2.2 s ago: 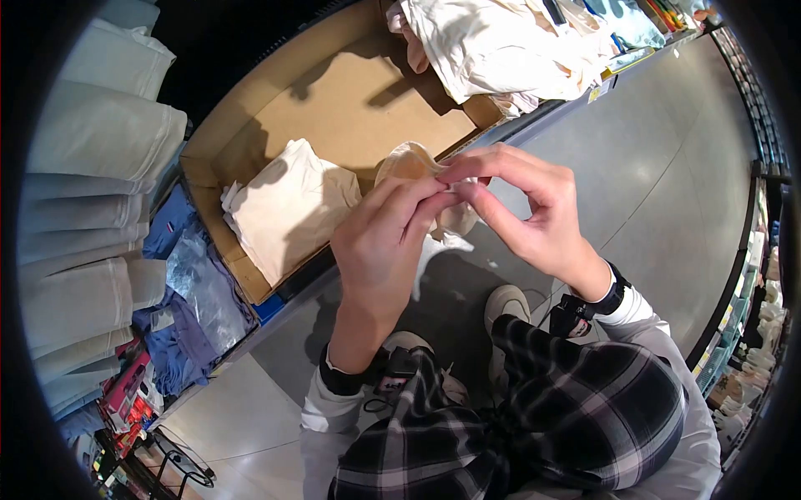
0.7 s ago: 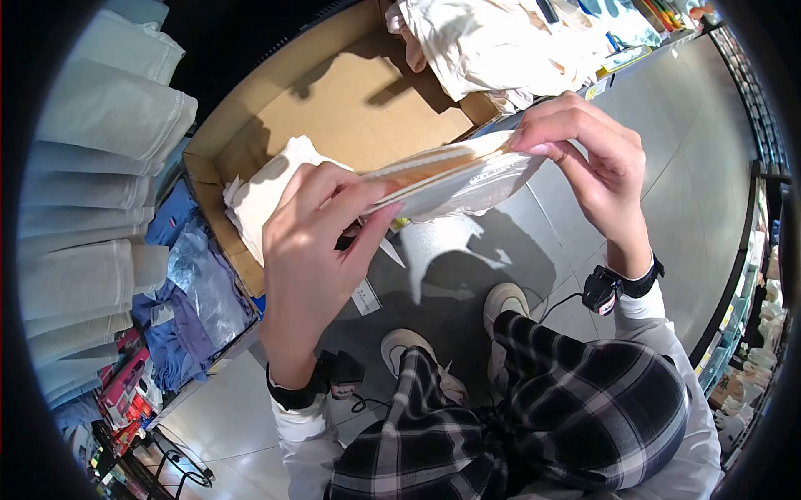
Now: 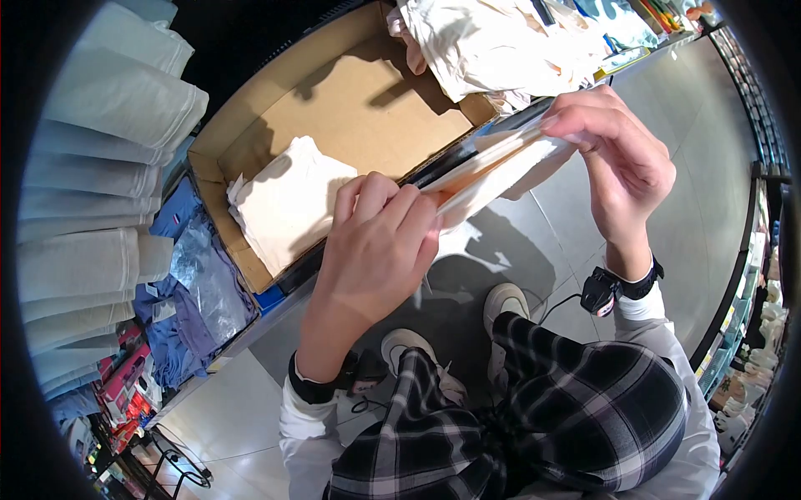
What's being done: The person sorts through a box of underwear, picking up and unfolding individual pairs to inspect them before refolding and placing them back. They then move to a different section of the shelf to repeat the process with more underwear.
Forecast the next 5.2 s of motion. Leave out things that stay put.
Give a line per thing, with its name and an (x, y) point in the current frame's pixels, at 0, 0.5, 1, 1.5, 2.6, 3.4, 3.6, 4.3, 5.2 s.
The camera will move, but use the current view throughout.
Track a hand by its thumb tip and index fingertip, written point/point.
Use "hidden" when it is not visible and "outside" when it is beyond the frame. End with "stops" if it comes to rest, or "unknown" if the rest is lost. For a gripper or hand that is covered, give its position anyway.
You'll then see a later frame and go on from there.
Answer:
cream underwear: (491, 172) (454, 160) outside (344, 57) (319, 34) (363, 112) (362, 108) (342, 107) (270, 99)
left hand: (428, 229)/(425, 212) (370, 178)/(355, 171) unknown
right hand: (569, 134)/(557, 124) (565, 101)/(547, 79) unknown

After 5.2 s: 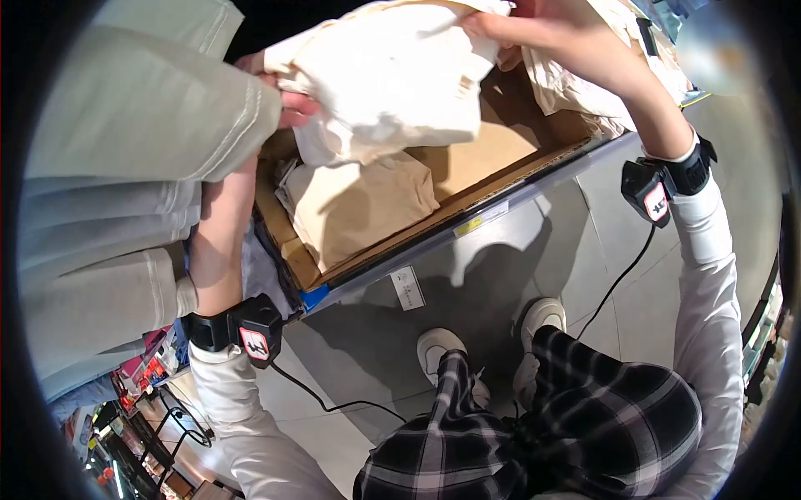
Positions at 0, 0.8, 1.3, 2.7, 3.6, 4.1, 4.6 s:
cream underwear: (382, 81) (318, 83) (338, 204) (345, 207) (417, 260) stops
cream underwear: (595, 75) (595, 75) (595, 75) (595, 75) (593, 52) (621, 47) (756, 157)
left hand: (264, 73)/(289, 62) (207, 164)/(225, 135) (314, 273)/(329, 255) (251, 195)/(261, 182) (495, 210)/(499, 185) (538, 205)/(542, 173) (600, 115)/(604, 80)
right hand: (476, 26)/(452, 7) (381, 42)/(360, 22) (427, 204)/(413, 209) (386, 216)/(308, 217) (666, 63)/(673, 53) (689, 39)/(689, 25) unknown

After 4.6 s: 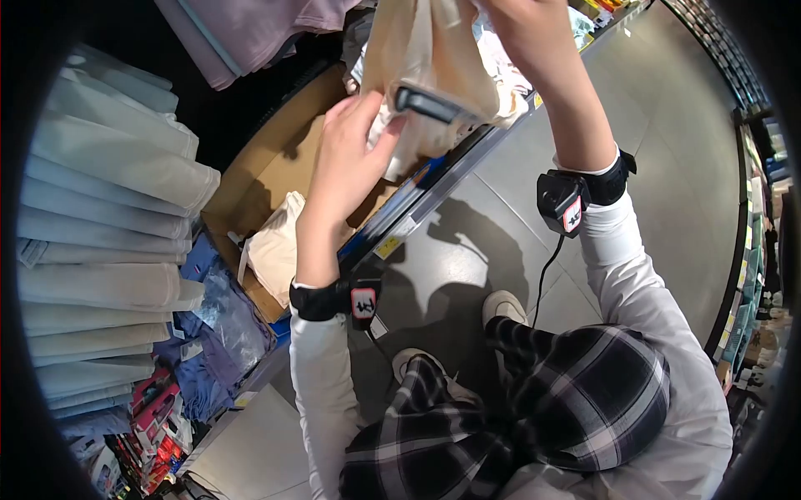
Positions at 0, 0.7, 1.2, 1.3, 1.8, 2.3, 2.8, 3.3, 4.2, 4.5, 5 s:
cream underwear: (425, 69) (328, 100) (300, 132) (286, 136) (337, 151) (337, 71) (345, 132) (325, 145) (350, 304) (358, 337) (382, 281)
left hand: (392, 124)/(387, 101) (196, 186)/(199, 204) (144, 196)/(137, 209) (114, 202)/(110, 218) (104, 164)/(114, 200) (88, 170)/(102, 183) (162, 283)/(161, 282) (126, 288)/(120, 283) (202, 227)/(161, 203) (188, 247)/(150, 179) (348, 309)/(302, 180)
right hand: outside outside (420, 26)/(407, 25) (420, 28)/(418, 27) (451, 26)/(459, 23) outside outside outside (507, 462)/(476, 486) outside (406, 256)/(357, 239)

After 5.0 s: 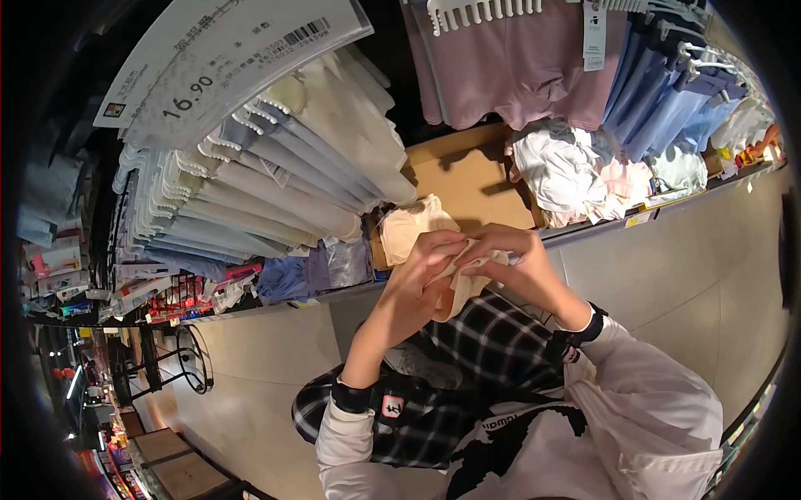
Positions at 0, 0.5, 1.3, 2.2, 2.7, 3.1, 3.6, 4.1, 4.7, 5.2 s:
cream underwear: (461, 278) (472, 276) (474, 273) (505, 237) (508, 234) (511, 229) (506, 236) (496, 241) (509, 189) (473, 148)
left hand: (446, 281)/(454, 235) (449, 290)/(473, 238) (457, 289)/(468, 253) (488, 288)/(484, 264) (474, 275)/(476, 266) (474, 280)/(476, 271) (474, 297)/(474, 290) (478, 310)/(479, 298) (553, 231)/(552, 215) (446, 162)/(423, 132)
right hand: (474, 274)/(462, 263) (482, 268)/(477, 259) (479, 273)/(484, 263) (523, 205)/(531, 201) (537, 199)/(548, 194) (538, 188)/(546, 183) (524, 184)/(529, 183) (520, 182)/(522, 182) (515, 130)/(515, 132) (502, 92)/(504, 87)

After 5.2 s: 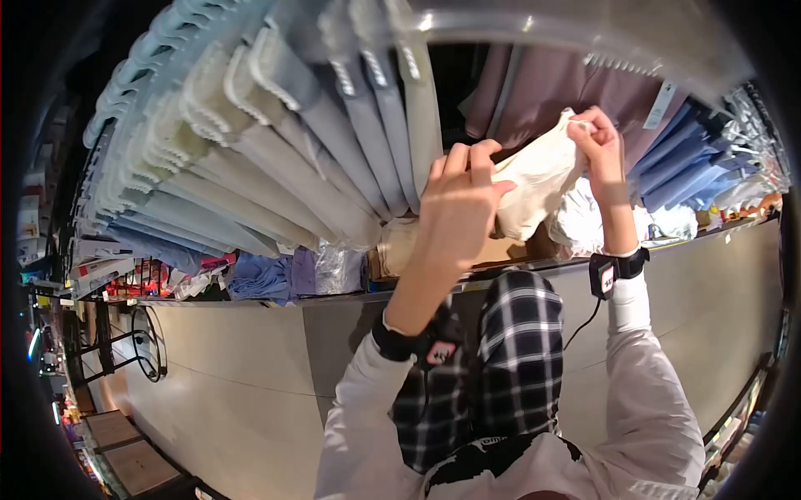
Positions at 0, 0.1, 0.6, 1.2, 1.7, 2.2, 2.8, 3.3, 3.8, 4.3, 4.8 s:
cream underwear: (536, 177) (530, 175) (514, 214) (595, 230) (654, 242) (636, 297) (482, 355) (463, 375) (476, 345) stops
left hand: (509, 186)/(496, 148) (496, 178)/(481, 143) (468, 209)/(464, 203) (535, 186)/(531, 178) (620, 179)/(634, 171) (583, 281)/(598, 270) (400, 398)/(413, 395) (390, 410)/(409, 406) (460, 312)/(462, 312) (448, 301)/(428, 289) (451, 307)/(452, 318)
right hand: (570, 127)/(571, 123) (551, 126)/(555, 119) (550, 188)/(562, 177) (641, 227)/(641, 217) (691, 244)/(689, 231) (643, 345)/(650, 328) (471, 432)/(475, 422) (456, 442)/(461, 432) (512, 338)/(513, 339) (520, 349)/(522, 359) (522, 350)/(496, 378)

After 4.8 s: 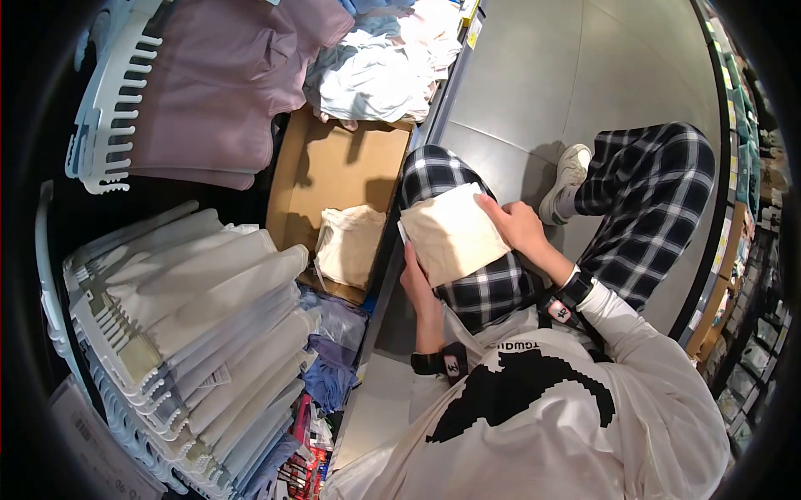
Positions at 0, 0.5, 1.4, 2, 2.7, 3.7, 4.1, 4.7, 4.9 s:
cream underwear: (453, 234) (441, 225) (370, 231) hidden (333, 252) (341, 255) (342, 253) (333, 249) (333, 249)
left hand: (409, 243)/(425, 240) (406, 230)/(416, 223) (346, 251)/(335, 253) unknown
right hand: (484, 197)/(503, 230) (467, 198)/(476, 206) (362, 193)/(365, 183) unknown

